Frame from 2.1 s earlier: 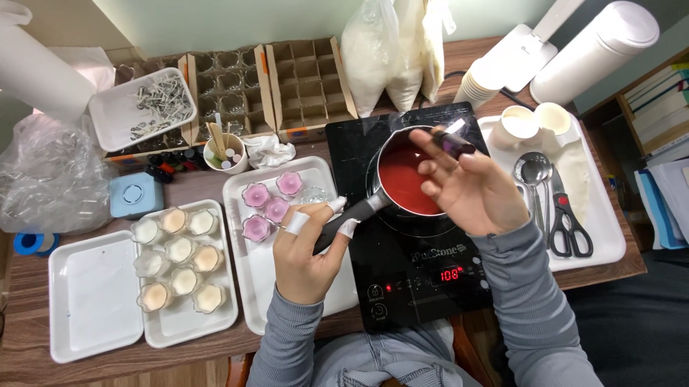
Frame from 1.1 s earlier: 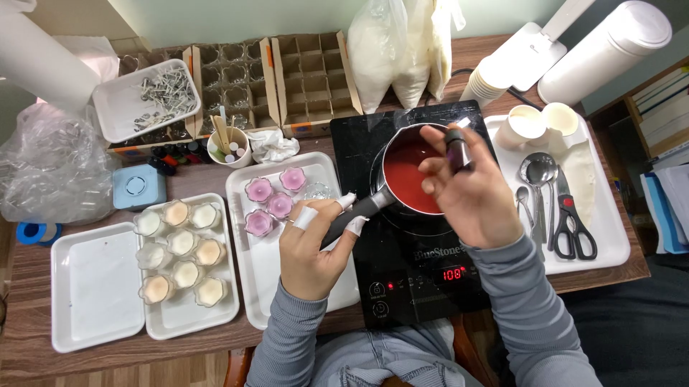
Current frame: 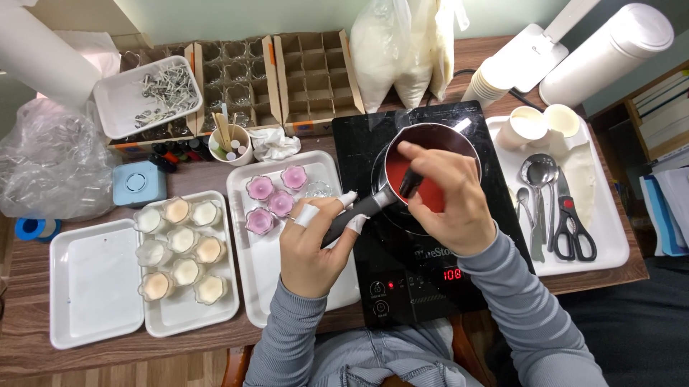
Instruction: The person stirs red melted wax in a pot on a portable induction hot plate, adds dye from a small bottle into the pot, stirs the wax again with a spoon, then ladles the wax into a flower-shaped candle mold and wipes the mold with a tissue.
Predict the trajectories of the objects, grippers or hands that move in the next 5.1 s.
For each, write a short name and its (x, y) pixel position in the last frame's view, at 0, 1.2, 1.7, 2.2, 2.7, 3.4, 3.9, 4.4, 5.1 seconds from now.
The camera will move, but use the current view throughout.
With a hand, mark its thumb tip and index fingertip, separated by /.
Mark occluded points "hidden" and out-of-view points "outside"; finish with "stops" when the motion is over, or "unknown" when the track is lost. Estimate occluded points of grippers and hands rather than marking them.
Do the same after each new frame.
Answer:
small dark dye bottle: (410, 184) (450, 156) (434, 171) (440, 167) (415, 214) (418, 201) (426, 201) (441, 198) (436, 198)
black bottle cap: hidden (460, 131) (442, 146) (425, 160) (405, 194) (406, 189) (411, 196) (418, 192) (416, 191)
left hand: (357, 220)/(347, 195) (358, 220)/(346, 195) (358, 219)/(347, 194) (362, 219)/(351, 194) (399, 207)/(398, 162) (402, 195)/(401, 173) (406, 203)/(407, 182) (421, 206)/(415, 160) (429, 193)/(412, 184)
right hand: (412, 191)/(420, 159) (439, 184)/(463, 116) (431, 184)/(469, 130) (456, 184)/(422, 155) (415, 233)/(403, 173) (423, 206)/(411, 183) (433, 204)/(416, 194) (436, 205)/(427, 187) (438, 210)/(432, 186)

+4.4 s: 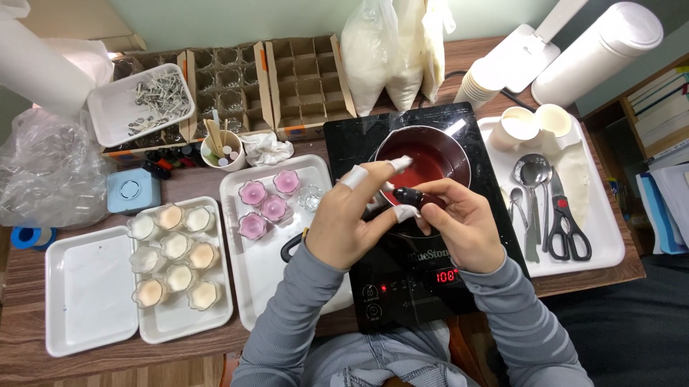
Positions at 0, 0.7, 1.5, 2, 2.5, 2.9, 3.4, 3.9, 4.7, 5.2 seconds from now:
small dark dye bottle: (430, 201) (425, 201) (432, 192) (457, 154) (441, 157) (440, 155) (439, 156) (441, 158) (451, 146) (436, 178)
black bottle cap: (407, 196) (402, 195) (401, 183) (353, 181) (345, 186) (344, 187) (343, 186) (343, 186) (345, 183) (380, 179)
left hand: (407, 211)/(400, 165) (416, 197)/(398, 189) (412, 189)/(399, 175) (360, 185)/(350, 175) (351, 188)/(341, 179) (351, 190)/(342, 179) (349, 189)/(340, 180) (349, 188)/(340, 180) (351, 189)/(340, 174) (383, 191)/(377, 167)
right hand: (425, 208)/(416, 191) (427, 213)/(421, 189) (428, 205)/(429, 177) (455, 163)/(459, 142) (443, 168)/(443, 148) (443, 166)/(442, 145) (443, 168)/(443, 150) (445, 168)/(445, 150) (451, 157)/(453, 138) (445, 188)/(439, 169)

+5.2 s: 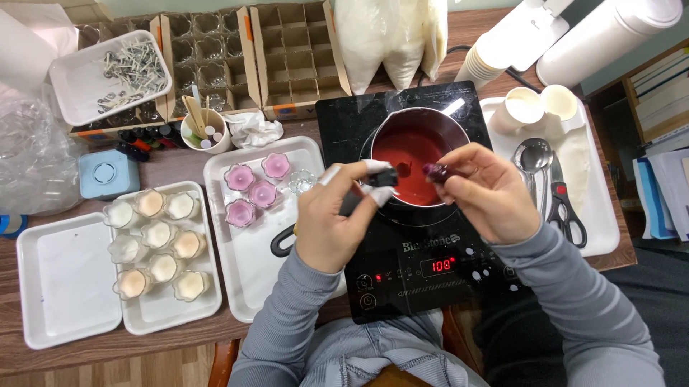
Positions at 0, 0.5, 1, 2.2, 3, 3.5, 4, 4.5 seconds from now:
small dark dye bottle: (441, 173) (441, 188) (434, 185) (417, 183) (305, 187) (163, 146) (134, 141) (142, 150)
black bottle cap: (382, 177) (409, 187) hidden (387, 189) (285, 196) (163, 160) hidden hidden
left hand: (386, 190)/(379, 164) (403, 198)/(400, 171) (413, 213)/(416, 182) (383, 200)/(384, 174) (287, 212)/(264, 179) (196, 232)/(172, 221) (171, 237)/(148, 228) (192, 236)/(171, 226)
right hand: (452, 185)/(445, 164) (435, 201)/(439, 174) (440, 187)/(428, 177) (421, 184)/(409, 173) (310, 211)/(297, 177) (170, 156)/(153, 132) (153, 153)/(134, 142) (156, 155)/(133, 140)

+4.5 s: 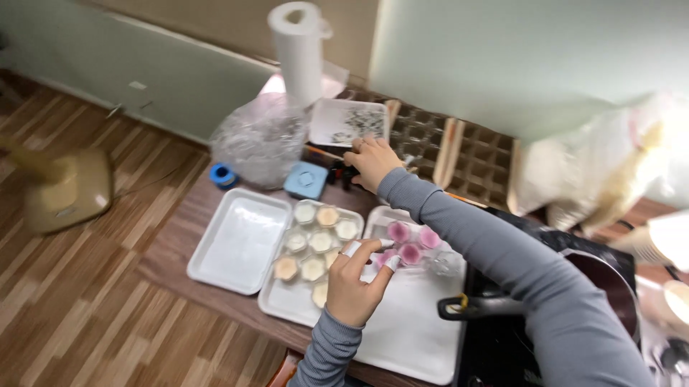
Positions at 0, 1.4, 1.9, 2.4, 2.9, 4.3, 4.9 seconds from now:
long metal stirring spoon: outside outside outside outside (663, 348) (610, 328) (597, 333)
left hand: (393, 261)/(384, 246) (602, 378)/(623, 362) outside/(638, 379) outside (546, 326)/(549, 290) (505, 319)/(504, 286) (508, 318)/(505, 286)
right hand: (356, 182)/(350, 165) outside outside outside outside (658, 351)/(646, 339) (637, 371)/(628, 352)

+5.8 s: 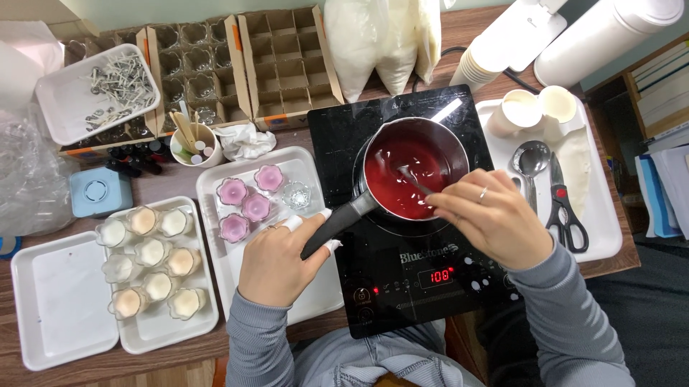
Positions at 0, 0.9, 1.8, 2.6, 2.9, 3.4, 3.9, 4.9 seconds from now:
long metal stirring spoon: (423, 188) (434, 210) (411, 208) (432, 187) (419, 207) (414, 197) (404, 192) (400, 183)
right hand: (440, 216)/(431, 200) (457, 233)/(449, 223) (435, 232)/(425, 219) (449, 213)/(445, 201) (441, 235)/(434, 222) (434, 224)/(427, 211) (422, 208)/(413, 195) (415, 200)/(409, 189)

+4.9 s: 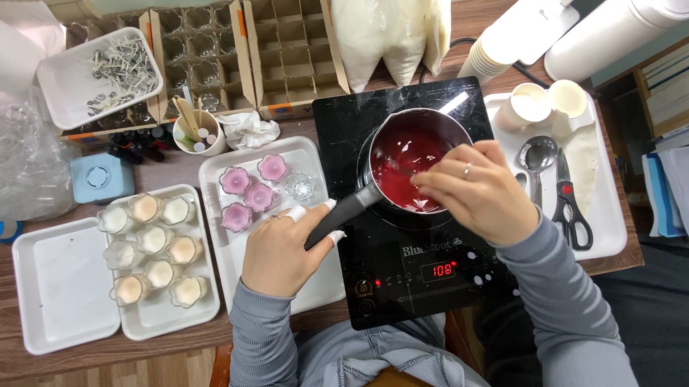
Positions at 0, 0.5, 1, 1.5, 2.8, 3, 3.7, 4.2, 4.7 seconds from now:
long metal stirring spoon: (408, 175) (448, 202) (431, 160) (414, 195) (445, 187) (420, 195) (414, 191) (426, 160) (415, 203)
right hand: (423, 194)/(418, 181) (459, 216)/(458, 209) (444, 170)/(442, 167) (432, 204)/(426, 198) (459, 193)/(458, 194) (435, 208)/(427, 204) (432, 201)/(427, 196) (444, 172)/(438, 167) (440, 224)/(433, 216)

